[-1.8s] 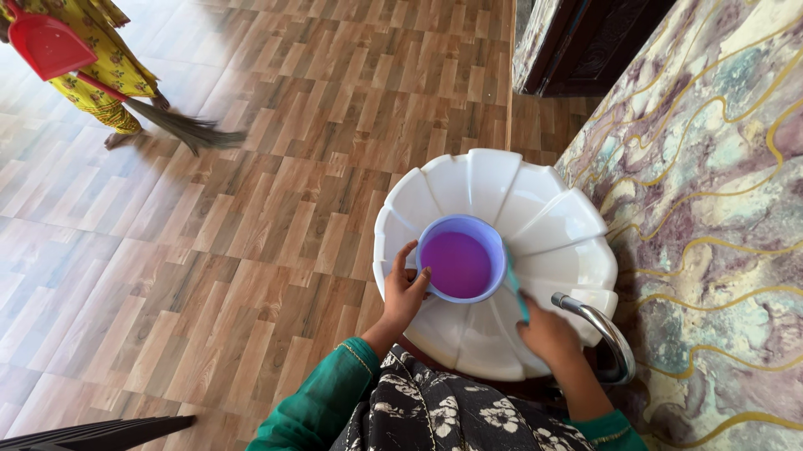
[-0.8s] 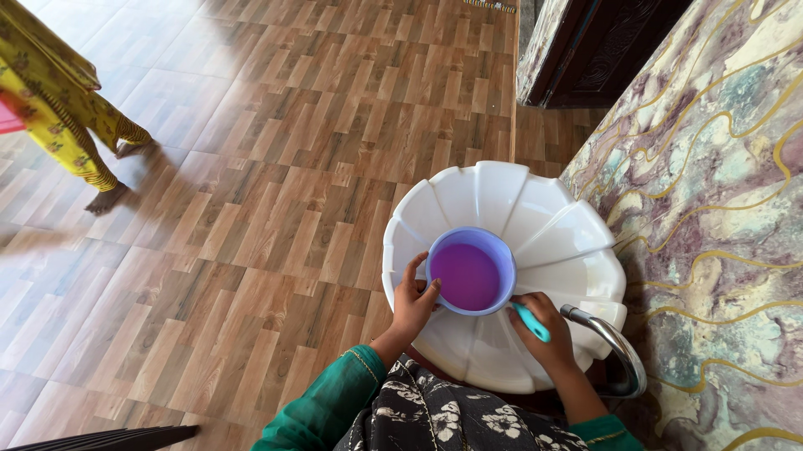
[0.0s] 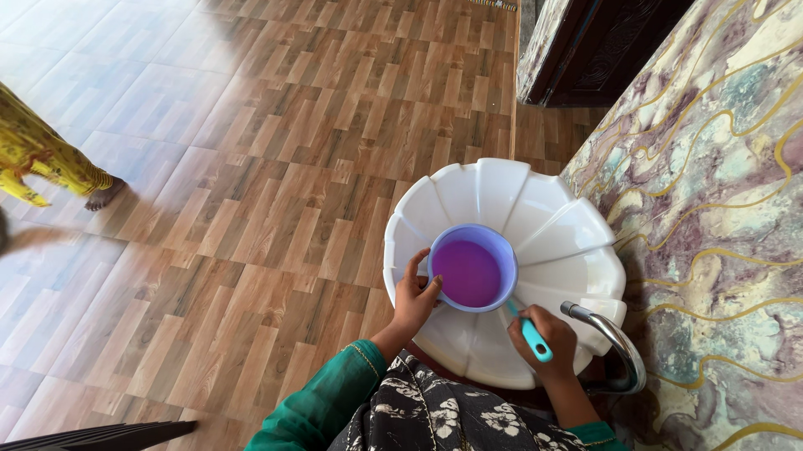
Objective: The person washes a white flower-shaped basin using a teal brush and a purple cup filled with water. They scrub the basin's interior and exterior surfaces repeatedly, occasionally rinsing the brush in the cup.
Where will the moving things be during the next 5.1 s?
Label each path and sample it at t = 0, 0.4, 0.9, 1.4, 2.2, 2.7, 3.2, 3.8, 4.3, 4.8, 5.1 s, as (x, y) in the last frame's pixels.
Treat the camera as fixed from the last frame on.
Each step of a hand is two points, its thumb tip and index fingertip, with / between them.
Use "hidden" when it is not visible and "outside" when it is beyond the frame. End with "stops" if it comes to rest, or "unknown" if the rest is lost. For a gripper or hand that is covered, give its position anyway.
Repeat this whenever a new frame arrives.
teal scrub brush: (523, 323) (529, 307) (530, 296) (524, 308) (524, 304) (519, 321) (519, 324) (512, 326) (508, 329) (502, 327) (511, 324)
right hand: (514, 317)/(524, 316) (523, 315)/(530, 319) (518, 314)/(528, 318) (515, 317)/(524, 322) (512, 320)/(525, 315) (505, 325)/(521, 316) (507, 325)/(519, 318) (501, 317)/(514, 303) (495, 323)/(506, 310) (504, 335)/(495, 306) (515, 315)/(504, 303)

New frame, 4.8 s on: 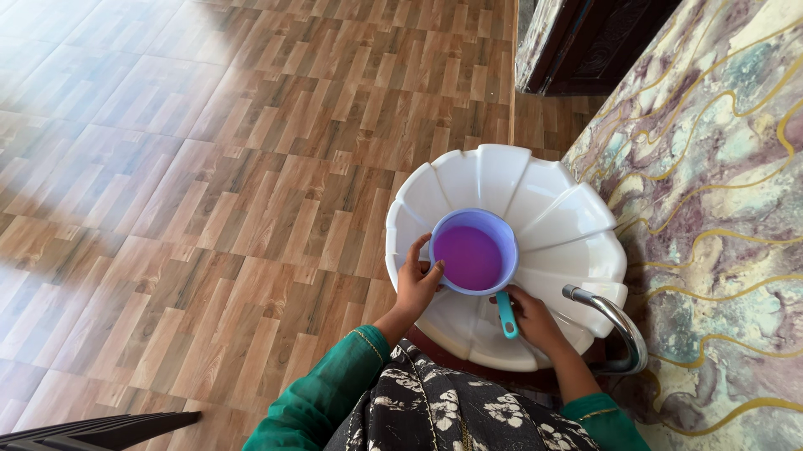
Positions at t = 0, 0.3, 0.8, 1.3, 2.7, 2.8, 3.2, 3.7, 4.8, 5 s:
purple plastic cup: (473, 252) (474, 252) (474, 252) (473, 256) (461, 209) (464, 209) (478, 202) (478, 203) (481, 209) (482, 214)
teal scrub brush: (504, 308) (513, 305) (514, 295) (524, 254) (473, 293) (491, 287) (421, 289) (454, 279) (424, 299) (487, 298)
left hand: (442, 262)/(428, 234) (443, 263)/(429, 235) (444, 263)/(430, 235) (442, 267)/(428, 238) (427, 202)/(432, 181) (430, 200)/(434, 181) (445, 196)/(449, 180) (443, 196)/(448, 177) (448, 200)/(454, 181) (449, 203)/(456, 185)
right hand: (507, 316)/(497, 288) (517, 295)/(506, 284) (510, 302)/(517, 279) (524, 302)/(530, 277) (469, 325)/(484, 305) (484, 323)/(500, 304) (428, 330)/(441, 308) (457, 317)/(469, 301) (428, 345)/(442, 318) (467, 342)/(485, 325)

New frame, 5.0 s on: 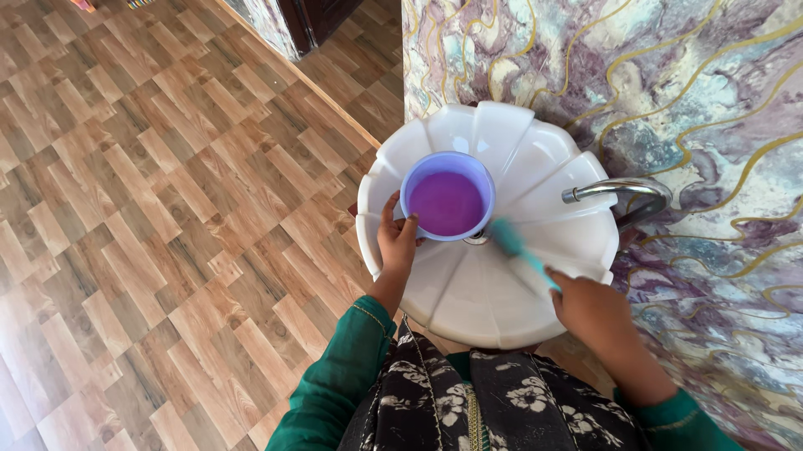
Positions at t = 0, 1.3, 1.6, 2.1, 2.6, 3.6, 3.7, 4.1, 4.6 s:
purple plastic cup: (447, 197) (447, 198) (452, 191) (455, 188) (455, 189) (464, 184) (466, 185) (480, 209) (489, 201)
teal scrub brush: (526, 256) (493, 298) (524, 271) (480, 301) (518, 289) (498, 301) (459, 294) (450, 283) (390, 242)
left hand: (415, 214)/(400, 194) (412, 213)/(399, 195) (421, 209)/(407, 186) (420, 201)/(416, 173) (420, 195)/(420, 170) (431, 189)/(437, 167) (434, 188)/(440, 167) (453, 191)/(471, 172) (466, 179)/(492, 165)
right hand: (553, 302)/(545, 275) (535, 330)/(517, 298) (552, 315)/(542, 283) (511, 345)/(508, 316) (523, 337)/(532, 310) (472, 356)/(498, 334) (445, 344)/(464, 324) (422, 318)/(448, 306) (367, 278)/(389, 269)

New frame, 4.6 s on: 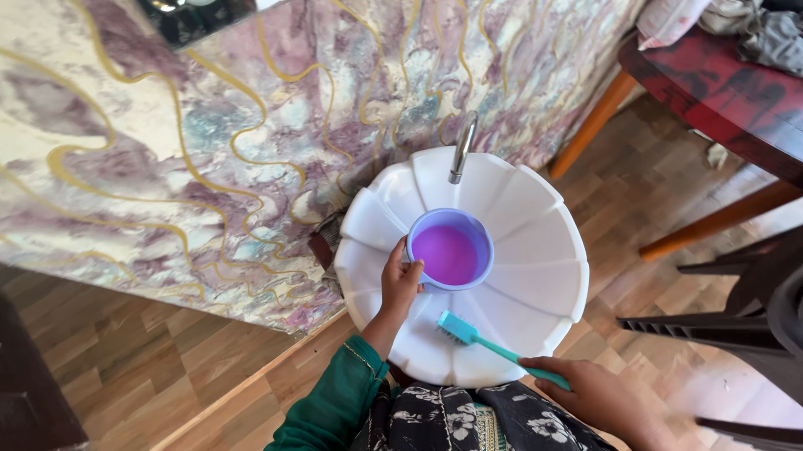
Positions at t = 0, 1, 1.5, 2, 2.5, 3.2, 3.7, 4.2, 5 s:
purple plastic cup: (449, 249) (466, 251) (463, 250) (455, 281) (454, 268) (495, 291) (518, 286) (483, 270) (483, 270)
teal scrub brush: (497, 350) (537, 352) (519, 325) (456, 344) (478, 333) (533, 363) (531, 360) (520, 356) (476, 366)
left hand: (423, 263)/(410, 237) (438, 249)/(433, 226) (436, 250)/(433, 228) (427, 275)/(434, 250) (425, 259)/(433, 235) (468, 277)/(480, 254) (490, 267)/(499, 247) (437, 278)/(453, 244) outside
right hand: (543, 379)/(526, 355) (542, 378)/(547, 364) (513, 355)/(525, 341) (440, 364)/(455, 356) (451, 359)/(466, 349) (495, 381)/(511, 375) (498, 379)/(512, 372) (490, 383)/(506, 374) (457, 396)/(467, 384)

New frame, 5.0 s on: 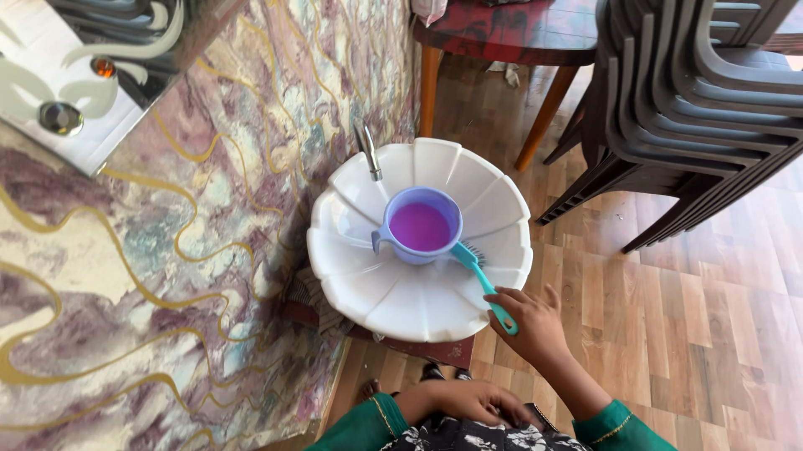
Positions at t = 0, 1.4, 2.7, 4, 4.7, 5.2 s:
purple plastic cup: (422, 224) (444, 214) (407, 221) (409, 214) (420, 186) (419, 187)
teal scrub brush: (484, 282) (503, 257) (506, 240) (516, 248) (464, 267) (474, 268)
left hand: (506, 429)/(530, 427) (416, 221)/(415, 202) (378, 231)/(372, 210) (379, 226)/(373, 204) (389, 194)/(385, 171) (389, 194)/(382, 175)
right hand: (492, 315)/(490, 300) (488, 272)/(494, 262) (492, 260)/(496, 250) (499, 272)/(505, 260) (452, 268)/(456, 262) (465, 277)/(467, 264)

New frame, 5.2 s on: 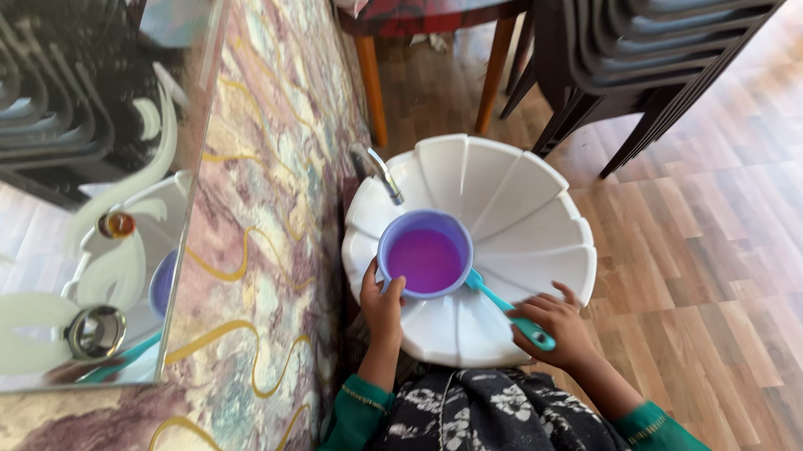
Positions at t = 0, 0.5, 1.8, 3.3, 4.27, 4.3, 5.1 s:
purple plastic cup: (425, 253) (416, 275) (440, 244) (449, 279) stops
teal scrub brush: (506, 307) (504, 306) (495, 267) (506, 314) stops
grey cleaning rag: (355, 341) hidden hidden (335, 420) (547, 438) (543, 442) hidden
left hand: (401, 277)/(382, 255) (394, 301)/(373, 279) (416, 266)/(398, 245) (416, 399)/(392, 370) (527, 386)/(504, 354) (526, 387)/(502, 355) (410, 354)/(387, 326)
right hand: (513, 330)/(508, 316) (513, 331)/(511, 320) (522, 311)/(512, 284) (432, 400)/(426, 380) (535, 384)/(522, 356) (532, 384)/(519, 355) (433, 414)/(420, 387)

